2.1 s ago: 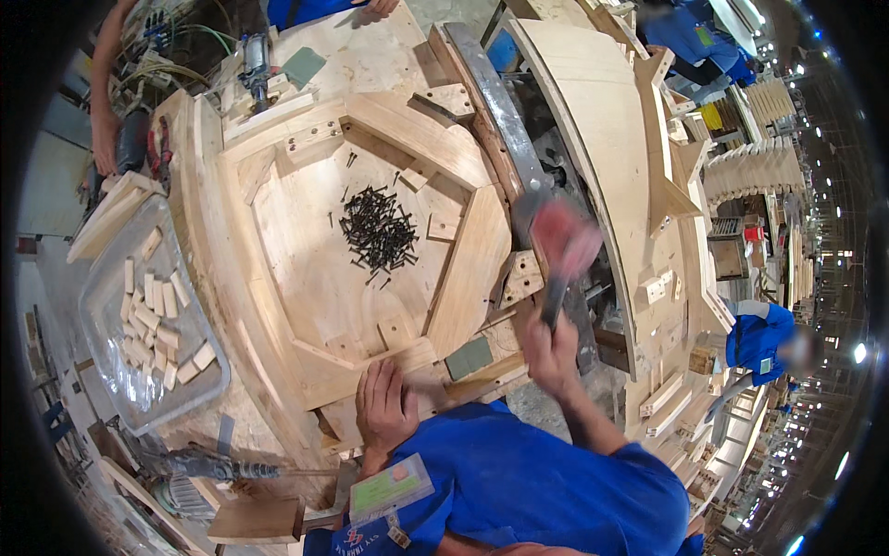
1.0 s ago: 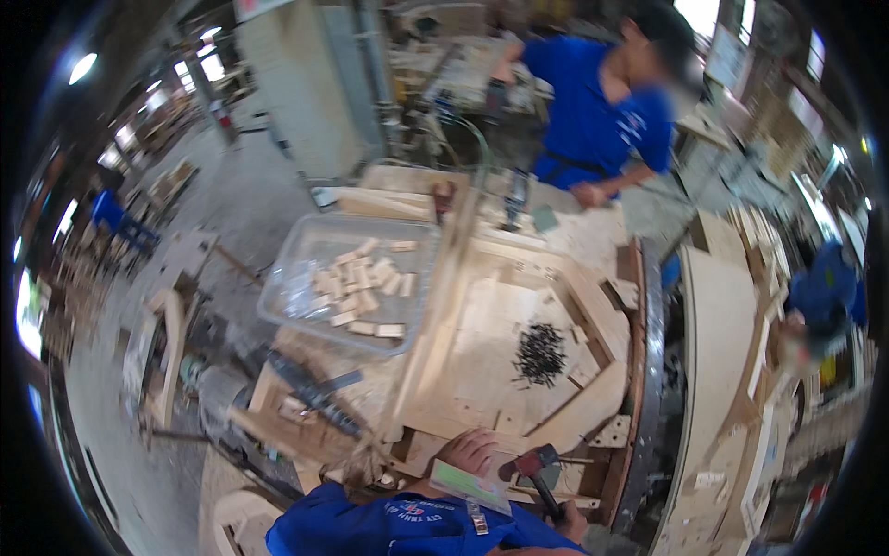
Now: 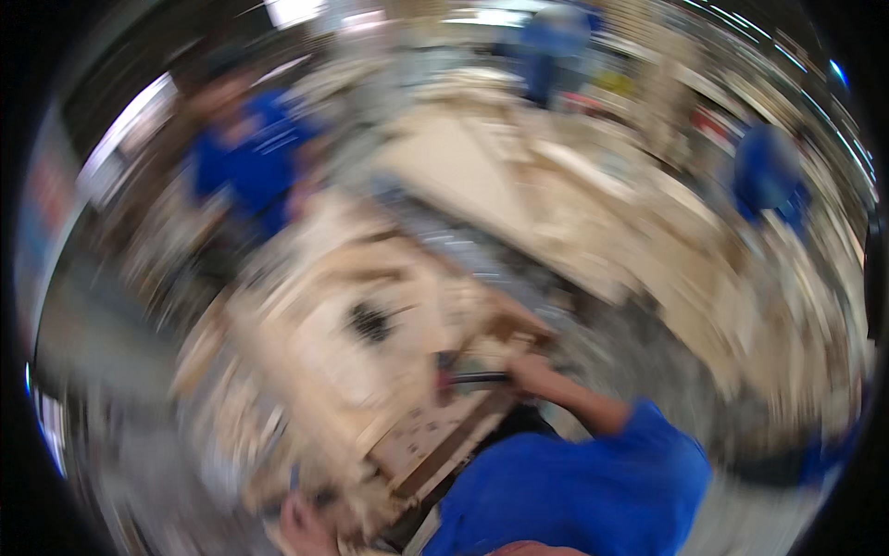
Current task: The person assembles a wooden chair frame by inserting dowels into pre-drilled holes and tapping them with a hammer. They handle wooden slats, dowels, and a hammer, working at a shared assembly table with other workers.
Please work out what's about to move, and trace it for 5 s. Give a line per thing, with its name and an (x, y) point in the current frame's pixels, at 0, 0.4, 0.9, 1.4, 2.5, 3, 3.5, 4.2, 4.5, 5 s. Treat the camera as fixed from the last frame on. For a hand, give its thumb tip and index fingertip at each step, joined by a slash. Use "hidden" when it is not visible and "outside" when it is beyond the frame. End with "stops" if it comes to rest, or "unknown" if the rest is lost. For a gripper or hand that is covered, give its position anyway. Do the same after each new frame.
red-headed rubber mallet: (464, 378) (457, 373) (458, 369) (460, 368) (461, 370) (463, 376) (488, 372) (493, 378) (491, 381) (501, 392)
left hand: (296, 496)/(286, 486) (339, 392)/(331, 366) (432, 294)/(433, 267) (505, 358)/(511, 343) (479, 365)/(488, 357) (470, 377)/(473, 361) (379, 396)/(369, 368) (348, 437)/(341, 415) (352, 444)/(347, 418) (330, 443)/(325, 416)
right hand: (506, 389)/(515, 381) (504, 384)/(504, 372) (499, 376)/(500, 366) (495, 372)/(496, 364) (498, 377)/(497, 364) (503, 382)/(502, 372) (524, 381)/(527, 372) (527, 384)/(535, 375) (529, 387)/(536, 377) (538, 393)/(541, 384)

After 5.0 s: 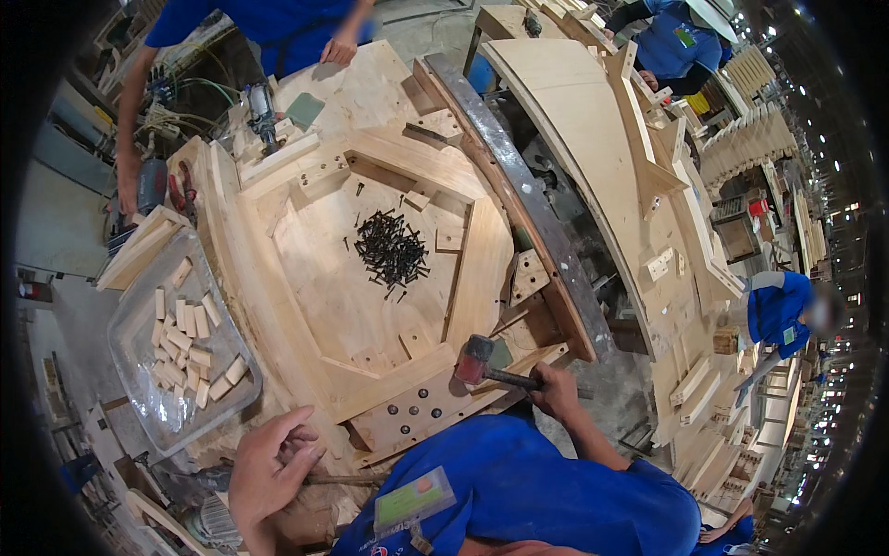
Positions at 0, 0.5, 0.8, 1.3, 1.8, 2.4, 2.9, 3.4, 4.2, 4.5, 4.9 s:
red-headed rubber mallet: (492, 371) (492, 372) (492, 375) (494, 368) (598, 98) (415, 51) (236, 74) (250, 181) (237, 187) (287, 200) (404, 359)
left hand: (318, 452)/(307, 409) (292, 456)/(281, 415) (292, 453)/(283, 409) (313, 455)/(300, 413) (323, 466)/(315, 422) (338, 463)/(326, 422) (335, 458)/(320, 414) (340, 461)/(323, 416) (350, 443)/(339, 405) (376, 364)/(360, 339) (335, 331)/(325, 317)
right hand: (530, 387)/(537, 380) (534, 392)/(542, 386) (534, 395)/(541, 385) (527, 394)/(538, 385) (584, 165)/(549, 196) (416, 107)/(407, 129) (285, 123)/(291, 154) (286, 194)/(302, 207) (278, 194)/(299, 205) (334, 207)/(359, 226) (380, 336)/(398, 343)

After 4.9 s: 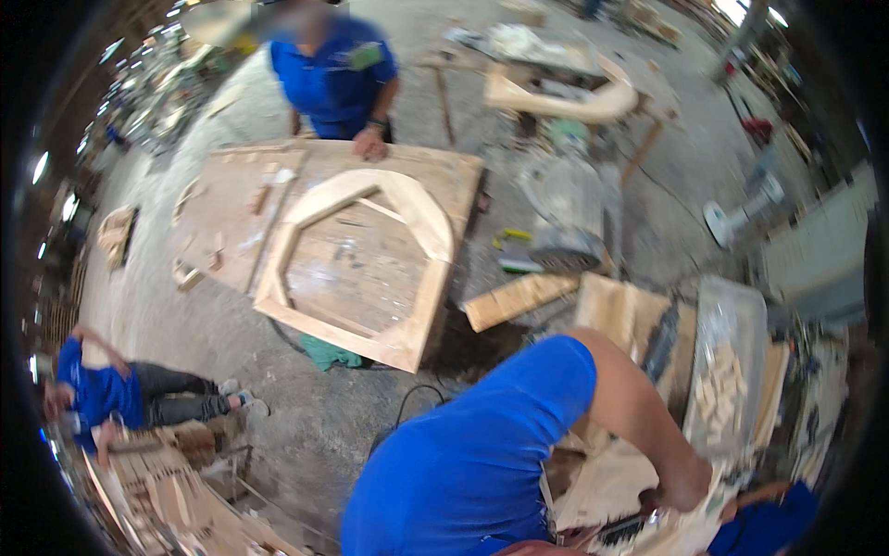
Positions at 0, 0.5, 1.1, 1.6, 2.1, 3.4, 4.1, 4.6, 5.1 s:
red-headed rubber mallet: (618, 530) (614, 482) (568, 520) outside (521, 546) (552, 512) (552, 512) (552, 512) (546, 469)
left hand: (660, 496)/(667, 490) (679, 488)/(685, 477) (622, 499)/(636, 487) (592, 495)/(608, 493) (602, 493)/(619, 492) (591, 494)/(608, 492) (573, 486)/(588, 481) (589, 463)/(608, 457) (581, 460)/(603, 462)
right hand: (616, 497)/(597, 499) (603, 475)/(590, 476) (508, 510)/(504, 509) (478, 535)/(467, 536) (465, 523)/(460, 529) outside (611, 504)/(616, 502) (645, 444)/(642, 436) (517, 477)/(530, 486)

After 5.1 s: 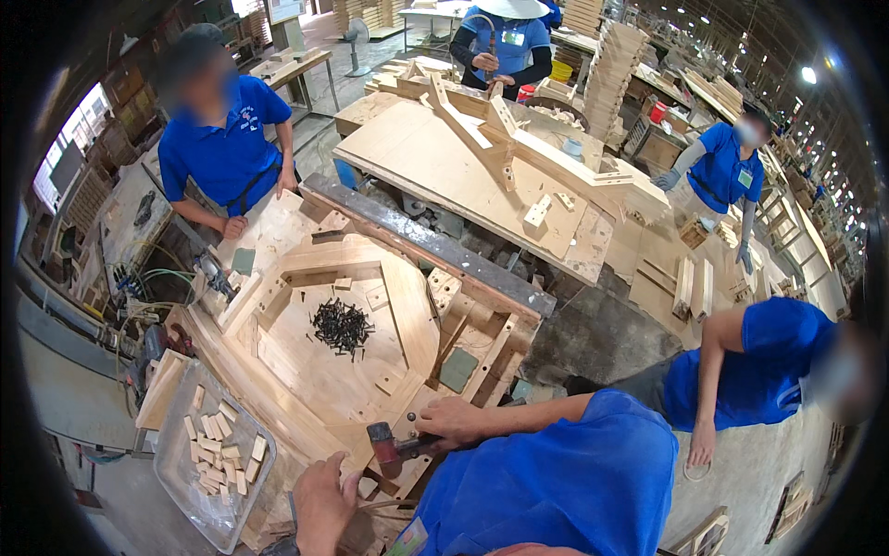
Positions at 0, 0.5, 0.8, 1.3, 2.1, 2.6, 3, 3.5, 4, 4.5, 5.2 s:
red-headed rubber mallet: (400, 448) (399, 446) (398, 448) (408, 440) (414, 429) (409, 424) (408, 418) (403, 412) (410, 402) (403, 447) (400, 448)
left hand: (357, 479)/(340, 458) (351, 473)/(333, 453) (348, 480)/(330, 460) (356, 470)/(341, 455) (360, 457)/(344, 449) (354, 456)/(342, 451) (351, 456)/(341, 452) (350, 445)/(337, 442) (345, 456)/(336, 448) (350, 479)/(332, 464) (336, 479)/(321, 457)
right hand: (431, 448)/(424, 431) (429, 444)/(421, 433) (426, 447)/(419, 434) (438, 442)/(429, 426) (449, 427)/(435, 414) (442, 417)/(429, 406) (443, 412)/(426, 399) (434, 412)/(416, 400) (446, 395)/(431, 384) (434, 446)/(423, 433) (426, 449)/(416, 434)

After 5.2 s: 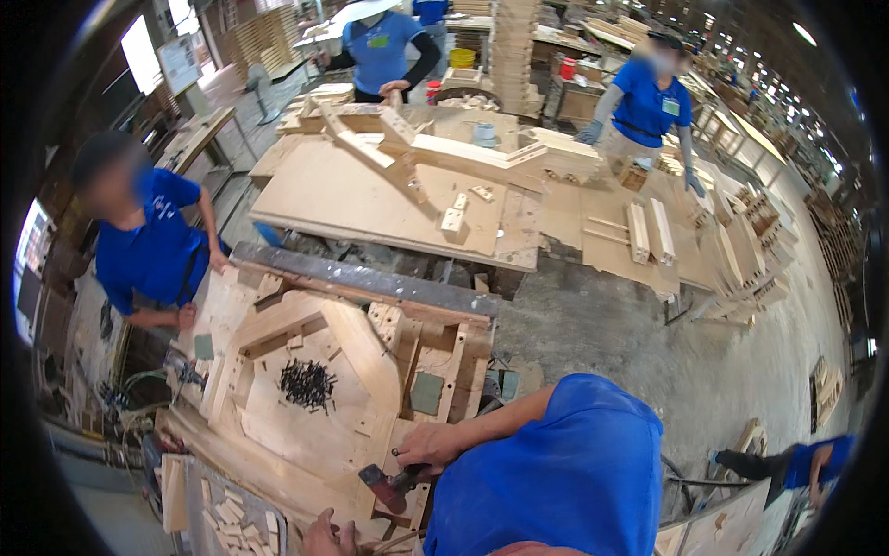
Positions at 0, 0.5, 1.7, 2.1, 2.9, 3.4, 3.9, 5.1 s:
red-headed rubber mallet: (397, 482) (397, 484) (402, 483) (405, 477) (403, 475) stops
left hand: (348, 529)/(328, 512) (353, 529)/(330, 515) (356, 527)/(334, 515) (356, 519)/(334, 509) (360, 519)/(340, 508) (359, 512)/(339, 506) stops
right hand: (424, 475)/(409, 464) (425, 476)/(412, 464) (429, 473)/(417, 462) (433, 470)/(419, 458) (432, 467)/(417, 456) stops

